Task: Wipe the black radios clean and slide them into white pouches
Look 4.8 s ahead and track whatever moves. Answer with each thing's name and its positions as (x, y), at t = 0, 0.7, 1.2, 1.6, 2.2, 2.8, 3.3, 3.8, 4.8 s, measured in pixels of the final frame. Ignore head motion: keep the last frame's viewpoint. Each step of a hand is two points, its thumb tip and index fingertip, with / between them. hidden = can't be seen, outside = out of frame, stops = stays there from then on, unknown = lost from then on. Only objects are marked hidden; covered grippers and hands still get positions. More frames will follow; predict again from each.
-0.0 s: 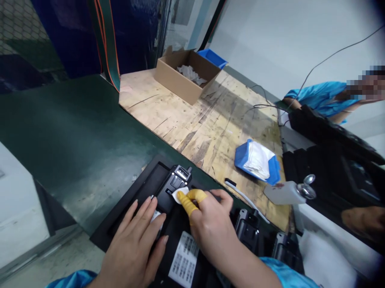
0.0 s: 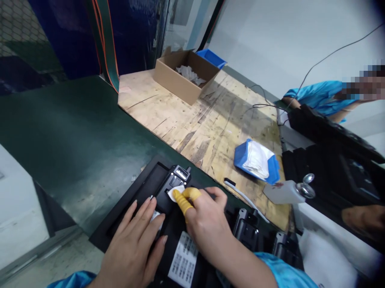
small white wiping cloth: (175, 193) (178, 182) (226, 227) (261, 236) (258, 261) (246, 272) (302, 269) outside outside
left hand: (159, 236)/(165, 219) (160, 234)/(165, 218) (163, 236)/(165, 219) (181, 251)/(185, 235) outside/(232, 287) outside outside outside unknown
right hand: (189, 202)/(182, 210) (191, 190)/(185, 197) (249, 249)/(231, 243) (284, 263)/(262, 245) outside/(261, 281) outside outside/(305, 276) outside outside

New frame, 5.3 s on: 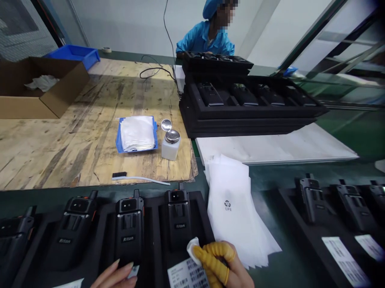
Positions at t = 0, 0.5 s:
small white wiping cloth: (202, 237) (207, 223)

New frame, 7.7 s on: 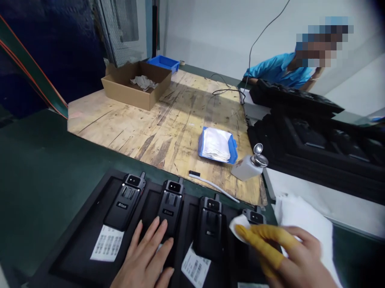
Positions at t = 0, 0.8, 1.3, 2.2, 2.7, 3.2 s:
small white wiping cloth: (239, 227) (187, 218) (175, 273) (177, 265) (176, 263) (176, 262)
white brush with black bristles: (214, 185) (214, 185) (211, 183) (200, 203) (203, 204) (202, 205)
left hand: (161, 258)/(172, 241) (161, 258)/(166, 240) (158, 270)/(165, 283) (168, 266)/(169, 273) (167, 263)/(168, 271) (168, 262)/(168, 268)
right hand: (250, 239)/(236, 228) (199, 225)/(190, 223) (221, 186)/(223, 186) (244, 223)/(233, 230) (245, 226)/(238, 234) (243, 226)/(235, 234)

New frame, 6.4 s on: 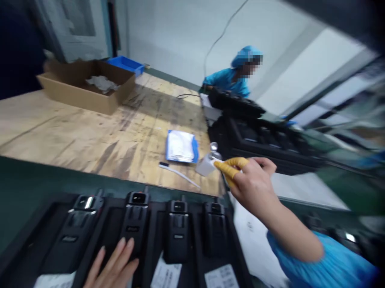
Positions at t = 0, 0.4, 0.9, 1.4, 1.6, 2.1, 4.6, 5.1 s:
small white wiping cloth: (215, 162) (221, 152) (172, 176) (144, 202) (162, 201) (188, 198) hidden hidden
right hand: (227, 173)/(217, 170) (232, 160)/(222, 157) (187, 184)/(175, 184) (151, 208)/(157, 216) (171, 200)/(168, 208) (200, 201)/(191, 206) unknown

